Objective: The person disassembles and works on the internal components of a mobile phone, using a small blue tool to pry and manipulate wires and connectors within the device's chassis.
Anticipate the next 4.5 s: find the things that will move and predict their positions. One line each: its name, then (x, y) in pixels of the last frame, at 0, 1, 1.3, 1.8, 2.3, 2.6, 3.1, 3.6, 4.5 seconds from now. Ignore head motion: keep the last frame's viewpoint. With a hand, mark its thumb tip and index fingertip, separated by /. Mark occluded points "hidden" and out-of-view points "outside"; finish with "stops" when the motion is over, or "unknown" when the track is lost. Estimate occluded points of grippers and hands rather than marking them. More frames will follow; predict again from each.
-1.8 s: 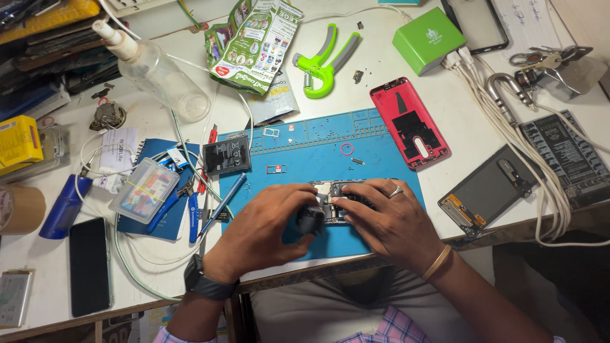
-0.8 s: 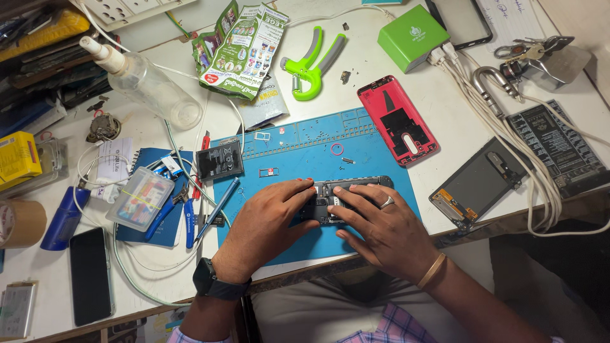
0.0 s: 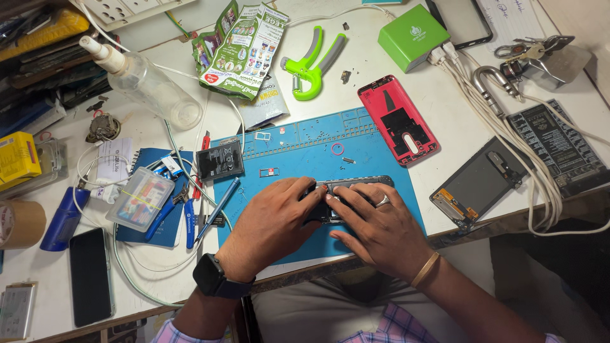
small metal bracket: (348, 160) (348, 160) (348, 160) (348, 160) (335, 167) (327, 171) (314, 179) (317, 186) hidden
left hand: (317, 228)/(322, 191) (322, 230)/(323, 190) (323, 235)/(319, 190) (318, 232)/(321, 195) (337, 164)/(344, 161) (345, 157)/(341, 159) (312, 180)/(318, 171) (312, 189)/(317, 183) (314, 225)/(307, 190)
right hand: (332, 236)/(329, 196) (330, 237)/(326, 211) (331, 236)/(323, 209) (332, 236)/(324, 210) (331, 234)/(325, 212) (330, 234)/(322, 209) (331, 233)/(321, 207) (330, 234)/(321, 210) (332, 222)/(325, 197)

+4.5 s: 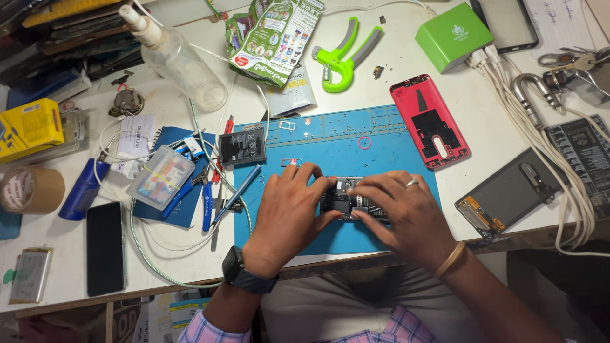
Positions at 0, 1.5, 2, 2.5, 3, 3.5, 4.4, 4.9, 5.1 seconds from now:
blue precision screwdriver: (237, 194) (237, 194) (239, 190) (294, 205) (297, 203) hidden hidden hidden hidden
left hand: (338, 217)/(335, 182) (324, 238)/(323, 212) (240, 192)/(232, 189) (302, 211)/(270, 178) (307, 209)/(280, 180) (325, 215)/(327, 193) (328, 200)/(335, 172) (331, 195)/(336, 168) (325, 204)/(337, 179)
right hand: (357, 217)/(353, 191) (345, 219)/(341, 183) (341, 220)/(339, 183) (342, 220)/(341, 181) (341, 221)/(341, 181) (342, 220)/(343, 183) stops

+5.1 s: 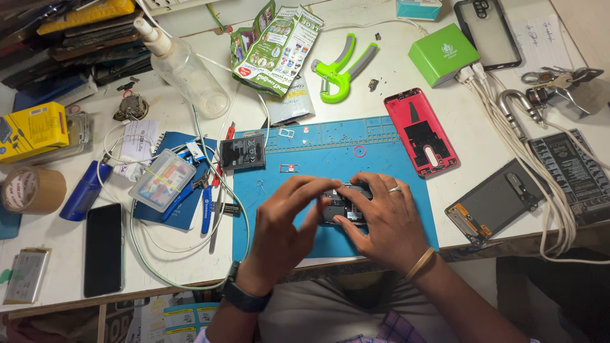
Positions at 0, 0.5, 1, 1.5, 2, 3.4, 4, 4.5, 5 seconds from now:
blue precision screwdriver: hidden (274, 199) (254, 236) (289, 215) (297, 209) (296, 212) (301, 215) stops
left hand: (320, 204)/(332, 180) (290, 206)/(258, 168) (269, 239)/(229, 211) (304, 216)/(250, 187) (312, 212)/(262, 181) (310, 216)/(266, 184) (341, 232)/(350, 212) (317, 223)/(281, 191) (314, 221)/(274, 188)
right hand: (337, 222)/(341, 186) (337, 221)/(337, 183) (337, 221)/(336, 185) (343, 213)/(336, 187) (344, 212)/(337, 187) (344, 220)/(337, 186) (354, 219)/(338, 185) (348, 223)/(337, 187) (347, 223)/(338, 186)

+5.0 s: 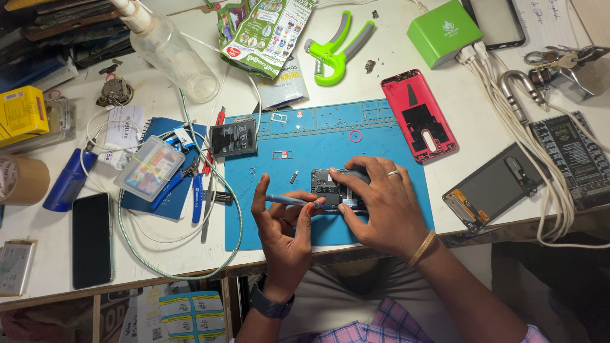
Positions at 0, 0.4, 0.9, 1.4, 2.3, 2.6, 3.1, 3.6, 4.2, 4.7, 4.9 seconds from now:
blue precision screwdriver: (298, 203) hidden hidden hidden hidden hidden hidden (309, 223) (298, 235) (314, 235) (316, 237)
left hand: (309, 208)/(267, 175) (339, 221)/(354, 200) (343, 212)/(358, 182) (345, 206)/(356, 176) (343, 205)/(358, 182) (344, 210)/(362, 186) (347, 213)/(365, 190) (329, 228)/(285, 191) (317, 239)/(258, 209) (333, 241)/(280, 210) (335, 242)/(283, 215)
right hand: (343, 210)/(333, 172) (351, 209)/(333, 169) (367, 218)/(374, 154) (390, 176)/(386, 158) (366, 157)/(372, 152) (365, 157)/(369, 152) (382, 158)/(385, 151) (398, 231)/(406, 229) (375, 227)/(381, 202) (373, 232)/(380, 195) (372, 232)/(380, 195)

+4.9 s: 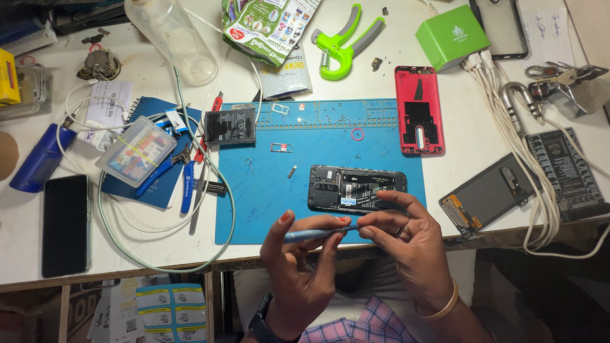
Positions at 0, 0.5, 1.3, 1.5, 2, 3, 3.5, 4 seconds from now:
blue precision screwdriver: (319, 232) (314, 235) (267, 190) (286, 164) (295, 158) (323, 148) stops
left hand: (336, 238)/(288, 208) (331, 240)/(280, 209) (292, 192)/(220, 167) (304, 168)/(251, 138) (309, 163)/(273, 130) (328, 147)/(338, 111) (327, 147)/(336, 112) (320, 143)/(331, 112)
right hand: (370, 230)/(378, 194) (370, 229)/(376, 199) (358, 221)/(362, 205) (339, 221)/(336, 193) (332, 217)/(336, 189) (328, 208)/(340, 194) stops

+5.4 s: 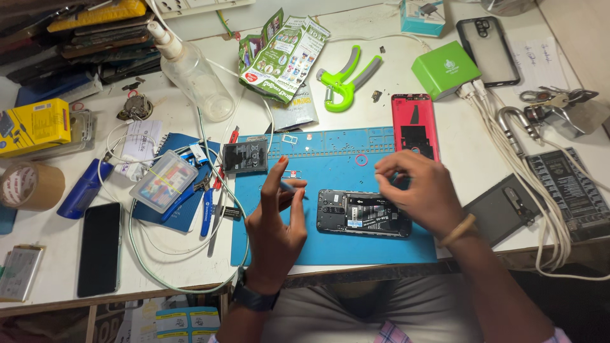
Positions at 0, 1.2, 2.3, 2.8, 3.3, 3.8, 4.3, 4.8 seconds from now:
blue precision screwdriver: (289, 188) (314, 238) (294, 221) hidden hidden hidden hidden hidden
left hand: (300, 194)/(281, 159) (334, 243)/(276, 210) (307, 226)/(270, 198) (319, 217)/(326, 191) (321, 217)/(327, 190) (327, 217)/(329, 195) (318, 214)/(324, 188) (322, 218)/(329, 194)
right hand: (381, 179)/(382, 173) (379, 230)/(381, 226) (383, 218)/(387, 213) (383, 218)/(386, 214) (382, 220)/(384, 217) (382, 220)/(383, 213) (384, 220)/(384, 214) (374, 219)/(372, 198)

